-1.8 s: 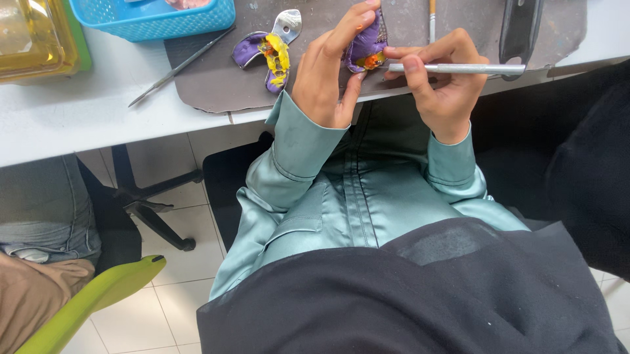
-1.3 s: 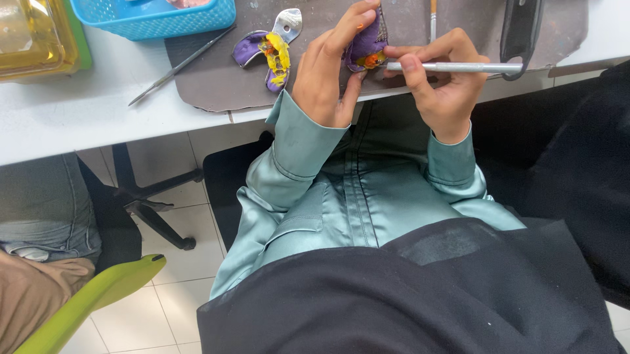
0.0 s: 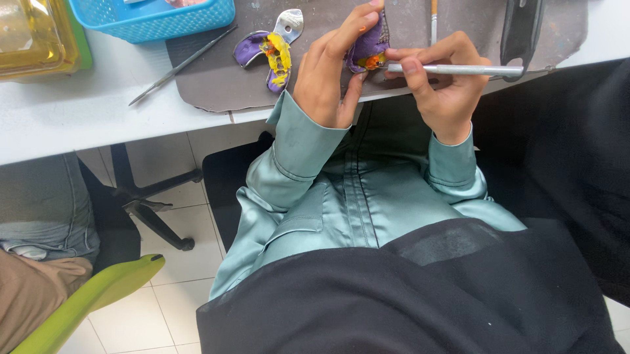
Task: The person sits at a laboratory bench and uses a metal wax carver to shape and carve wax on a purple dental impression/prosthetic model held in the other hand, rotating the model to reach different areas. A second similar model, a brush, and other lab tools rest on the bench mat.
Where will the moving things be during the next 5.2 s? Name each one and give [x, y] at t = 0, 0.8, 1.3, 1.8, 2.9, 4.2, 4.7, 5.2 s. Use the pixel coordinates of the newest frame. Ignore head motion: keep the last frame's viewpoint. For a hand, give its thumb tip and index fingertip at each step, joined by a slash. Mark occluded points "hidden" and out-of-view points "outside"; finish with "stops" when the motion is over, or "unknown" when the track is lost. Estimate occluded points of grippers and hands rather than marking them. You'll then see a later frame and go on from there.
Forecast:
purple upper dental impression tray with yellow and orange wax: [369, 45] [369, 46] [370, 45] [368, 45] [369, 44] [369, 46] [361, 40] [357, 41]
silver metal wax carving knife: [450, 70] [447, 68] [447, 69] [454, 70] [453, 71] [445, 74] [472, 77] [446, 90]
left hand: [354, 74]/[362, 26] [355, 74]/[362, 28] [357, 73]/[362, 25] [356, 73]/[361, 24] [353, 75]/[358, 27] [352, 74]/[359, 29] [361, 66]/[343, 19] [361, 63]/[335, 18]
right hand: [406, 59]/[419, 57] [405, 59]/[417, 57] [405, 57]/[419, 56] [416, 59]/[427, 53] [408, 61]/[432, 52] [399, 62]/[422, 58] [430, 50]/[455, 52] [413, 68]/[435, 62]

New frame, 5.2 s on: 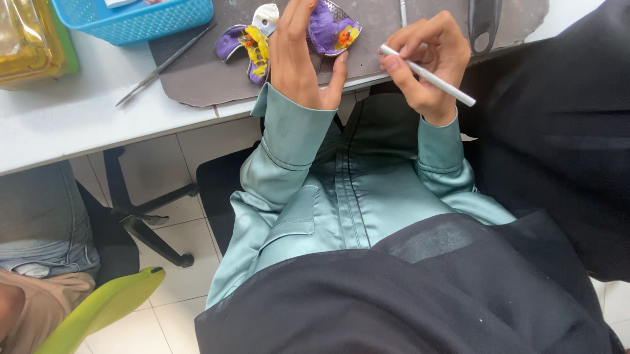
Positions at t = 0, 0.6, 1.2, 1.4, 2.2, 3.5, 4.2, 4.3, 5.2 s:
purple upper dental impression tray with yellow and orange wax: [333, 29] [330, 34] [327, 36] [326, 37] [326, 37] [346, 34] stops
silver metal wax carving knife: [423, 73] [404, 85] [398, 88] [400, 89] [403, 87] [393, 89] stops
left hand: [340, 53]/[308, 7] [340, 54]/[309, 8] [340, 52]/[307, 9] [342, 52]/[307, 7] [341, 53]/[308, 7] [325, 63]/[329, 18] stops
right hand: [390, 54]/[409, 46] [372, 69]/[389, 65] [367, 71]/[383, 68] [367, 73]/[384, 71] [369, 72]/[384, 62] [360, 76]/[374, 69] stops

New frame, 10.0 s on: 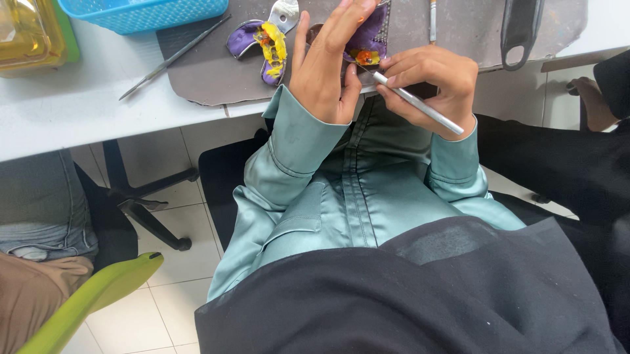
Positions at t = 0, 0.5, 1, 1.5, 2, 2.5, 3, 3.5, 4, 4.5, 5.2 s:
purple upper dental impression tray with yellow and orange wax: [369, 37] [370, 37] [371, 36] [371, 37] [371, 38] [371, 38] [371, 39] [370, 33] [371, 25] [382, 29] [381, 29]
silver metal wax carving knife: [413, 99] [419, 100] [421, 102] [417, 100] [416, 100] [416, 100] [421, 104] [426, 104] [431, 102] [409, 100] [406, 99]
left hand: [343, 68]/[354, 21] [333, 69]/[357, 18] [348, 64]/[359, 20] [342, 62]/[359, 18] [345, 63]/[357, 18] [344, 62]/[358, 19] [345, 63]/[357, 20] [354, 69]/[355, 19] [375, 66]/[344, 8] [364, 67]/[353, 18] [365, 67]/[351, 19]
right hand: [379, 88]/[392, 80] [385, 87]/[399, 80] [386, 86]/[401, 80] [382, 86]/[396, 80] [382, 87]/[396, 81] [384, 88]/[397, 82] [386, 89]/[400, 84] [390, 87]/[402, 82] [400, 83]/[414, 76] [377, 79]/[396, 77] [374, 76]/[395, 78]

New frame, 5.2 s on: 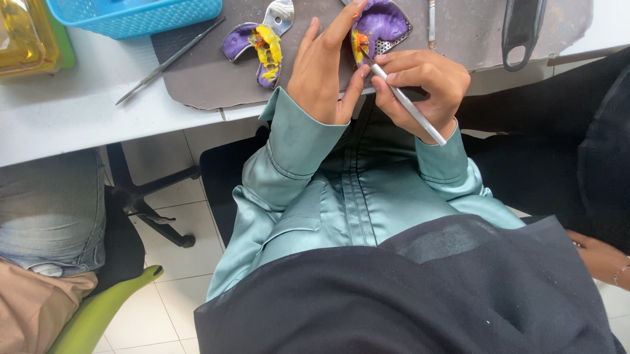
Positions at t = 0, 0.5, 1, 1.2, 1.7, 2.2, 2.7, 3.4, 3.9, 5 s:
purple upper dental impression tray with yellow and orange wax: [379, 29] [379, 29] [379, 30] [380, 30] [380, 29] [379, 31] [380, 30] [380, 30] [379, 29] [364, 33]
left hand: [363, 68]/[348, 20] [362, 69]/[348, 20] [365, 72]/[347, 17] [364, 70]/[346, 26] [365, 68]/[343, 30] [364, 69]/[345, 27] [361, 70]/[345, 30] [360, 71]/[344, 32] [361, 70]/[345, 30] [363, 63]/[332, 16]
right hand: [372, 76]/[393, 79] [371, 78]/[392, 79] [372, 77]/[391, 78] [372, 77]/[391, 77] [371, 79]/[392, 77] [371, 77]/[390, 78] [369, 78]/[390, 78] [372, 80]/[392, 79] [372, 78]/[393, 79] [387, 72]/[407, 67]

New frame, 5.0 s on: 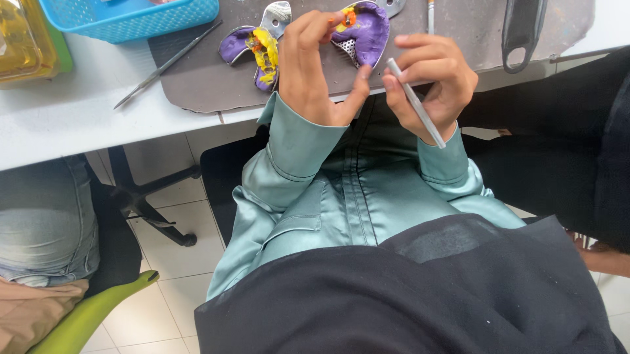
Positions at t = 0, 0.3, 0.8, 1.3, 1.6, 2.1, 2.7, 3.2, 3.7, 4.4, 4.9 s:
purple upper dental impression tray with yellow and orange wax: [362, 34] [358, 38] [348, 40] stops
silver metal wax carving knife: [414, 100] [415, 96] [413, 79] [404, 73] stops
left hand: [361, 64]/[329, 18] [378, 68]/[327, 3] [336, 49]/[315, 6] [336, 48]/[312, 12] [337, 48]/[316, 5] [336, 47]/[319, 6] [335, 47]/[321, 8] [335, 47]/[324, 11] [339, 48]/[322, 17] [336, 48]/[324, 7] [336, 48]/[324, 7]
right hand: [386, 73]/[406, 68] [381, 74]/[402, 65] [384, 67]/[398, 57] [375, 60]/[390, 54] stops

